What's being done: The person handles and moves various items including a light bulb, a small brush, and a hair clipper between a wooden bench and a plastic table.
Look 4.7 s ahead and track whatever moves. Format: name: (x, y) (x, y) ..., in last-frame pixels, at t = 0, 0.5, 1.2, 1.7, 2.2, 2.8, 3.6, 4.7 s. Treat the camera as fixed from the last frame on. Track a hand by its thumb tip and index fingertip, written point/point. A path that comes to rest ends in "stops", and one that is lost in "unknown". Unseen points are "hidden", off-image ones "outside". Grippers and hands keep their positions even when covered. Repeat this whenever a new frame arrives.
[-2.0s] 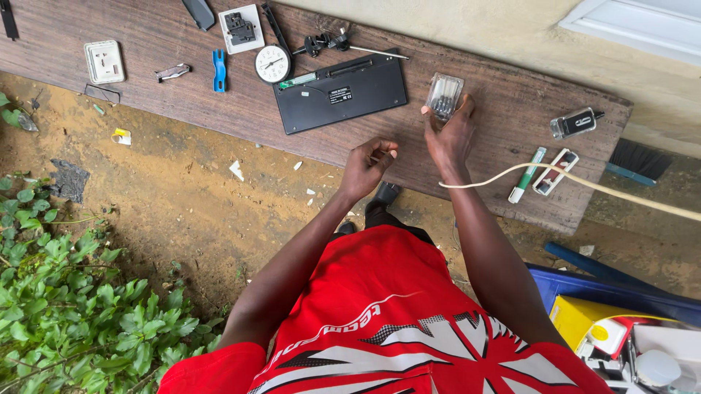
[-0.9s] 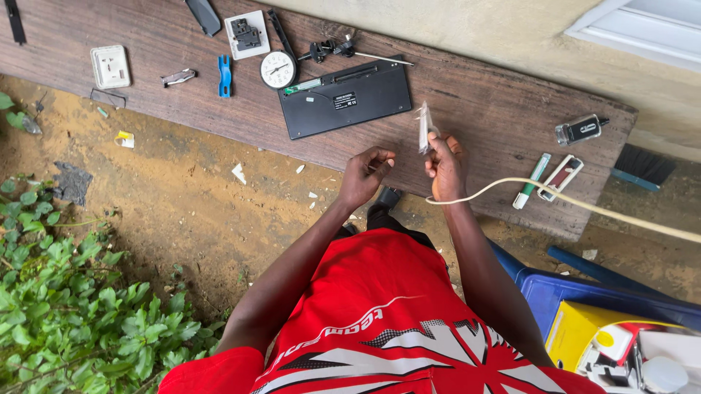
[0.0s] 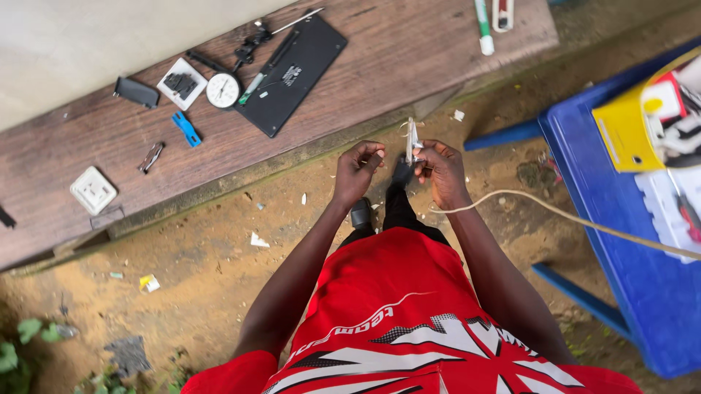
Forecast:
clear plastic case of tool bits: (412, 140) (522, 230) (601, 365) (657, 358) outside outside (694, 229) (698, 232)
left hand: (382, 154)/(384, 149) (477, 221)/(480, 215) (552, 343)/(555, 335) (603, 328)/(606, 323) outside outside outside outside
right hand: (419, 151)/(415, 146) (521, 243)/(519, 235) (593, 377)/(594, 366) (644, 368)/(648, 362) outside outside (692, 242)/outside outside

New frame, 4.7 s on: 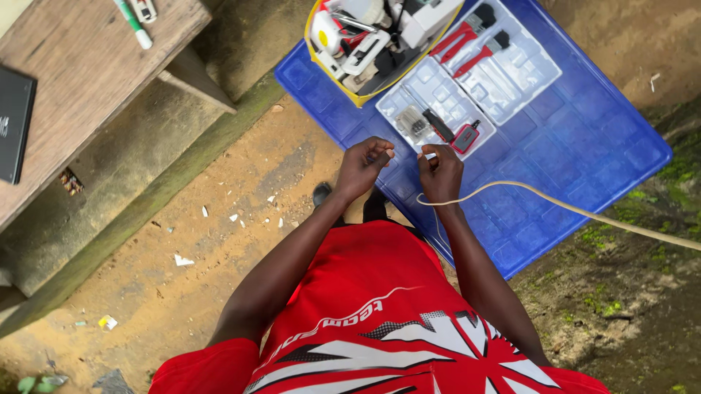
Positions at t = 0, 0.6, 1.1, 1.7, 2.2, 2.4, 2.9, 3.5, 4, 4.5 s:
left hand: (391, 154)/(393, 148) (295, 175)/(296, 165) (188, 243)/(188, 238) (101, 302)/(104, 294) (38, 293)/(45, 287) (26, 292)/(31, 286) outside/(1, 286) outside outside outside
right hand: (421, 155)/(424, 150) (319, 165)/(320, 158) (195, 234)/(193, 228) (94, 290)/(92, 285) (15, 291)/(12, 288) outside outside outside outside outside

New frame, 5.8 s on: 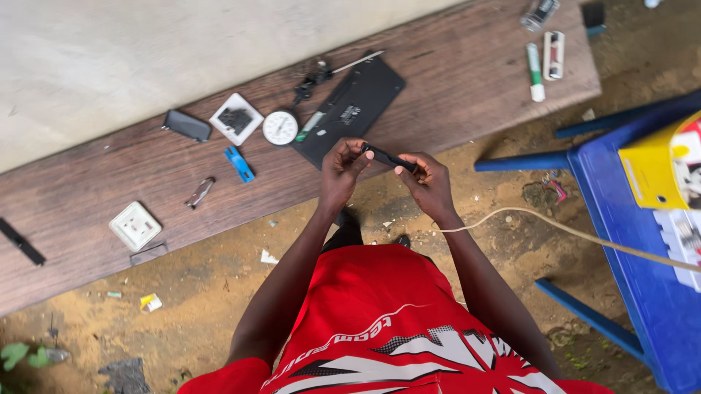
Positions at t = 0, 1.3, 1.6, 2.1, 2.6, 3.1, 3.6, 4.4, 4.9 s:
flat black plastic bar: (389, 158) (687, 281) outside outside outside outside hidden hidden hidden
left hand: (370, 154)/(366, 147) (632, 251)/(635, 248) (674, 231)/(677, 228) outside outside outside outside outside outside/(700, 209)
right hand: (397, 171)/(398, 159) (658, 291)/(663, 281) (699, 278)/outside outside outside outside outside outside outside

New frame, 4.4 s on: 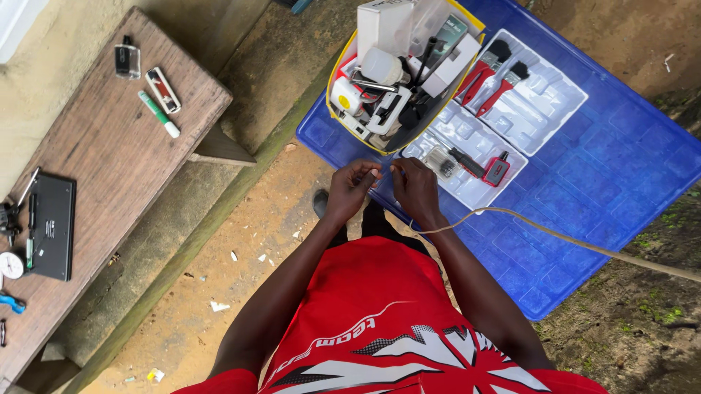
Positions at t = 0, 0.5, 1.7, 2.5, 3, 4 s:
small metal nail clipper: (3, 332) (3, 332) (3, 332) (3, 332) (3, 332) (79, 335)
left hand: (376, 172)/(380, 168) (307, 200)/(311, 194) (132, 391)/(134, 383) (41, 392)/(45, 385) outside outside
right hand: (392, 169)/(393, 163) (329, 200)/(327, 196) (120, 383)/(118, 378) (21, 393)/(21, 389) outside (21, 390)/(5, 391)

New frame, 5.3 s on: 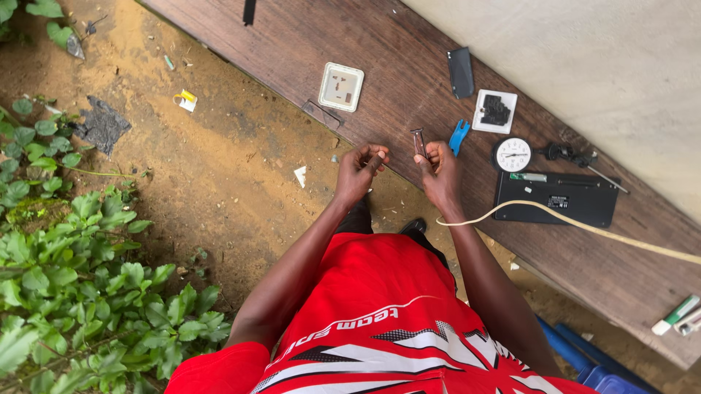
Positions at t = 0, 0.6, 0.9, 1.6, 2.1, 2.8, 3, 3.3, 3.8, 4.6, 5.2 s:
small metal nail clipper: (419, 146) (442, 185) (489, 224) (592, 352) (616, 388) outside outside outside outside outside hidden
left hand: (381, 155)/(386, 151) (431, 189)/(432, 187) (497, 234)/(499, 230) (613, 376)/(602, 371) outside outside outside outside outside outside outside
right hand: (417, 158)/(425, 153) (442, 206)/(449, 196) (494, 251)/(503, 242) (601, 388)/(607, 384) outside outside outside outside outside outside outside

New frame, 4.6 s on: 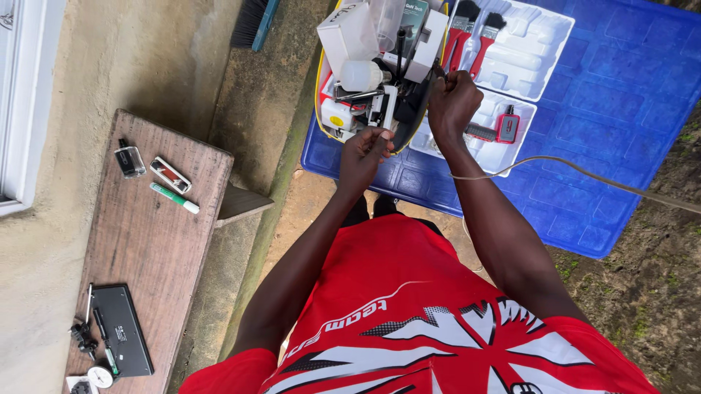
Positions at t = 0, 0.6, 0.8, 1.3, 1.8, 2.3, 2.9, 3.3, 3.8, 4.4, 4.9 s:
green marker with white cap: (174, 197) (174, 197) (174, 197) (174, 197) (174, 197) (174, 197) (174, 197) (174, 197) (174, 197) (137, 213) (147, 214)
left hand: (386, 135)/(392, 136) (373, 134)/(379, 136) (377, 134)/(382, 136) (386, 138)/(391, 138) (370, 156)/(375, 156) (263, 230)/(267, 226) (193, 357)/(200, 349) (169, 369)/(176, 359) (141, 313)/(148, 307) (130, 288)/(135, 283) (129, 299)/(135, 294)
right hand: (442, 78)/(447, 82) (436, 74)/(443, 72) (435, 82)/(438, 81) (427, 139)/(423, 140) (387, 163)/(385, 161) (280, 231)/(279, 230) (202, 351)/(204, 348) (173, 353)/(174, 351) (152, 283)/(152, 281) (134, 241)/(136, 234) (144, 242)/(144, 238)

